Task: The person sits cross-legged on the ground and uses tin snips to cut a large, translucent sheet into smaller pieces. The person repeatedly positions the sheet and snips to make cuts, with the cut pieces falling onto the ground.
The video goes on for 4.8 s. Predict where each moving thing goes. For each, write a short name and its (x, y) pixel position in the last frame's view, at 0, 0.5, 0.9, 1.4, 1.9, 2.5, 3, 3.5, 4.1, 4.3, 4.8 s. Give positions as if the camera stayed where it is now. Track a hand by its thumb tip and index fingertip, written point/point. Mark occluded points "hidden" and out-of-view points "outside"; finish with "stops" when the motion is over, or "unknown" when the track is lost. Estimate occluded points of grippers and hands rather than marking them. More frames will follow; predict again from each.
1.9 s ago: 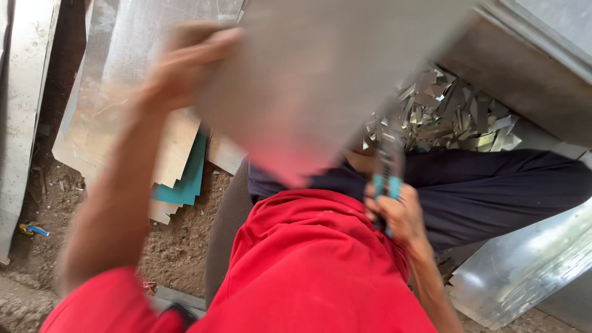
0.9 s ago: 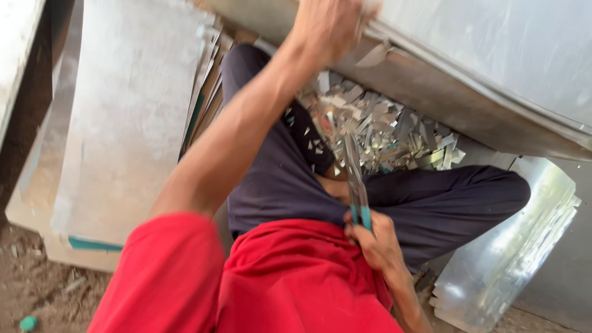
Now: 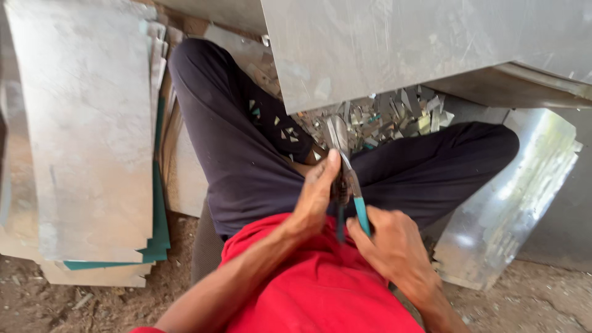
tin snips with teal handles: (347, 171) (397, 233) (406, 248) (402, 215) (363, 178) (337, 153) (339, 150) (408, 174) (410, 175) (411, 171) (410, 164)
silver metal sheet: (398, 42) (398, 42) (398, 42) (398, 42) (390, 59) (351, 64) (349, 75) (361, 77) (364, 87) (358, 86) (348, 96)
left hand: (335, 150)/(348, 174) (388, 216)/(382, 236) (398, 231)/(385, 249) (408, 208)/(416, 218) (304, 100)/(309, 98) (299, 92)/(303, 92) (279, 51)/(272, 84) (416, 122)/(413, 116) (419, 131)/(418, 123) (413, 133)/(415, 125) (410, 131)/(409, 127)
right hand: (352, 220)/(367, 232) (407, 228)/(390, 221) (411, 246)/(402, 227) (355, 265)/(355, 231) (370, 221)/(358, 209) (339, 202)/(328, 184) (348, 193)/(344, 194) (386, 219)/(375, 185) (391, 211)/(380, 198) (387, 204)/(377, 196) (382, 196)/(373, 186)

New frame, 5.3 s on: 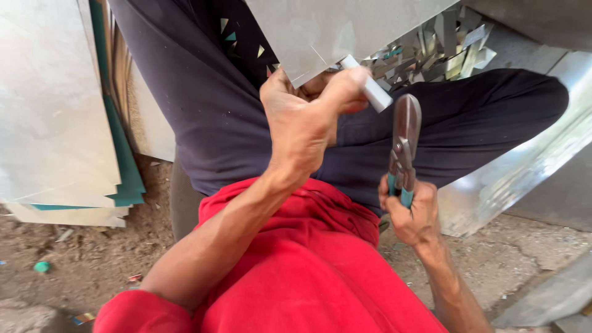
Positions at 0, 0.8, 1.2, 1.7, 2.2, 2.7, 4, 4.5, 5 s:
tin snips with teal handles: (402, 153) (365, 124) (357, 148) (372, 139) (406, 167) (412, 158) (396, 171) (396, 168) (394, 163)
silver metal sheet: (342, 26) (331, 40) (362, 39) (372, 44) (369, 28) (415, 23) outside outside outside
left hand: (362, 72)/(346, 65) (291, 94)/(260, 41) (328, 90)/(310, 46) (345, 92)/(332, 47) (405, 94)/(402, 90) (453, 106)/(447, 102) (427, 90)/(428, 76) (428, 79)/(422, 64) (418, 80)/(426, 78)
right hand: (392, 195)/(384, 193) (385, 178)/(375, 162) (355, 218)/(335, 172) (369, 201)/(354, 177) (375, 224)/(363, 187) (377, 207)/(367, 191) (367, 218)/(357, 203) stops

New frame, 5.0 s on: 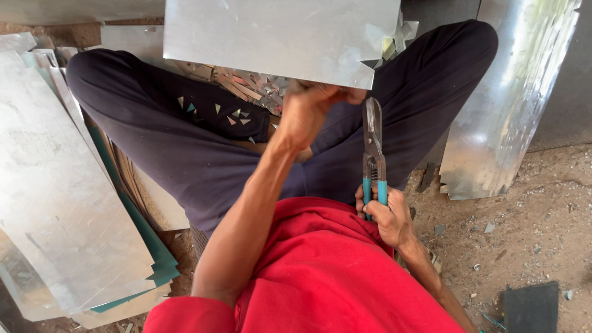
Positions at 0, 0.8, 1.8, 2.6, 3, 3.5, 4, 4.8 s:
tin snips with teal handles: (374, 153) (314, 153) (369, 166) (324, 113) (336, 102) (389, 147) (356, 137) (366, 126)
silver metal sheet: (282, 37) (335, 53) outside (306, 13) (275, 21) (302, 19) (331, 53) (327, 57)
left hand: (339, 83)/(348, 77) (252, 109)/(245, 102) (373, 60)/(379, 54) (230, 108)/(219, 95) (224, 119)/(200, 105) (299, 60)/(294, 39) (278, 106)/(283, 94) (251, 49)/(257, 73)
right hand: (371, 206)/(358, 200) (339, 204)/(320, 183) (377, 207)/(374, 207) (365, 147)/(338, 136) (378, 120)/(381, 120) (399, 187)/(392, 190) (381, 187)/(362, 169) (398, 153)/(410, 155)

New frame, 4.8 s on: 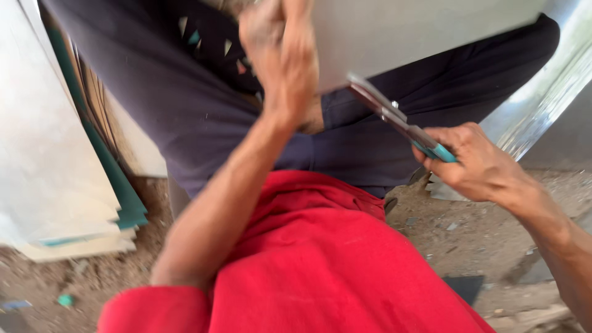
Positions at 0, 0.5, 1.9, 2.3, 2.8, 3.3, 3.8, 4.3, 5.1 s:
tin snips with teal handles: (400, 122) (437, 123) (371, 109) (374, 115) (428, 123) (465, 115) (433, 140) (398, 119) (294, 136)
silver metal sheet: (398, 32) outside (376, 17) (376, 24) outside outside outside outside outside
left hand: outside/(303, 27) (484, 30)/(480, 25) (331, 74)/(302, 20) (323, 78)/(316, 32) (412, 15)/(399, 17) (514, 55)/(506, 46) (479, 55)/(464, 54) outside/(229, 33) outside/(71, 4)
right hand: (427, 160)/(438, 165) (403, 179)/(395, 154) (404, 174)/(370, 137) (400, 168)/(393, 161) (405, 179)/(390, 160) (429, 167)/(423, 138) (427, 176)/(421, 171) (384, 172)/(375, 165) (315, 181)/(309, 178)

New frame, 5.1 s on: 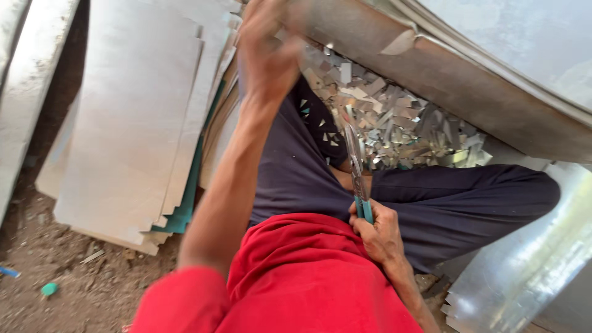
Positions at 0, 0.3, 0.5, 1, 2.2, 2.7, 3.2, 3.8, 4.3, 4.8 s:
tin snips with teal handles: (357, 176) (381, 179) (413, 179) (380, 151) (443, 189) (441, 187) (422, 203) (447, 198) (451, 198) (392, 175)
silver metal sheet: (518, 42) (539, 42) (519, 54) (453, 83) (416, 85) (409, 84) (389, 57) (427, 100) (422, 106) (392, 92)
left hand: (290, 24)/(292, 38) (414, 12)/outside (406, 45)/(401, 30) (380, 86)/(383, 73) (477, 135)/(475, 138) (468, 143)/(464, 142) (472, 129)/(461, 126) (482, 159)/(478, 152) (481, 158)/(475, 153) (372, 113)/(364, 76)
right hand: (357, 217)/(352, 214) (378, 220)/(372, 212) (395, 223)/(387, 216) (369, 200)/(355, 180) (406, 223)/(408, 192) (408, 216)/(402, 207) (401, 230)/(398, 227) (407, 225)/(405, 206) (412, 224)/(404, 210) (407, 229)/(383, 198)

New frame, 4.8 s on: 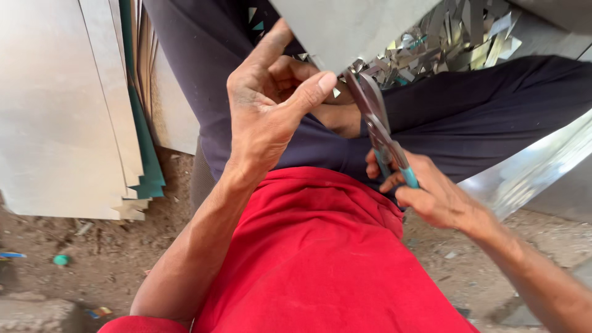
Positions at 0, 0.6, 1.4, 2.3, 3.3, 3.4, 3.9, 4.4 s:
tin snips with teal handles: (377, 130) (382, 129) (388, 167) (370, 146) (393, 112) (391, 101) (395, 83) (425, 146)
silver metal sheet: (352, 26) (350, 41) (399, 37) (476, 45) outside outside outside outside
left hand: (327, 76)/(300, 14) (341, 102)/(329, 64) outside/(269, 11) outside/(351, 9) (329, 17)/(332, 1) (326, 27)/(323, 7) (324, 33)/(279, 20) outside
right hand: (405, 195)/(371, 161) (408, 179)/(407, 174) (400, 220)/(393, 215) (399, 203)/(394, 201) (413, 172)/(393, 144) (416, 161)/(391, 134) (432, 130)/(423, 126) (430, 189)/(428, 191)

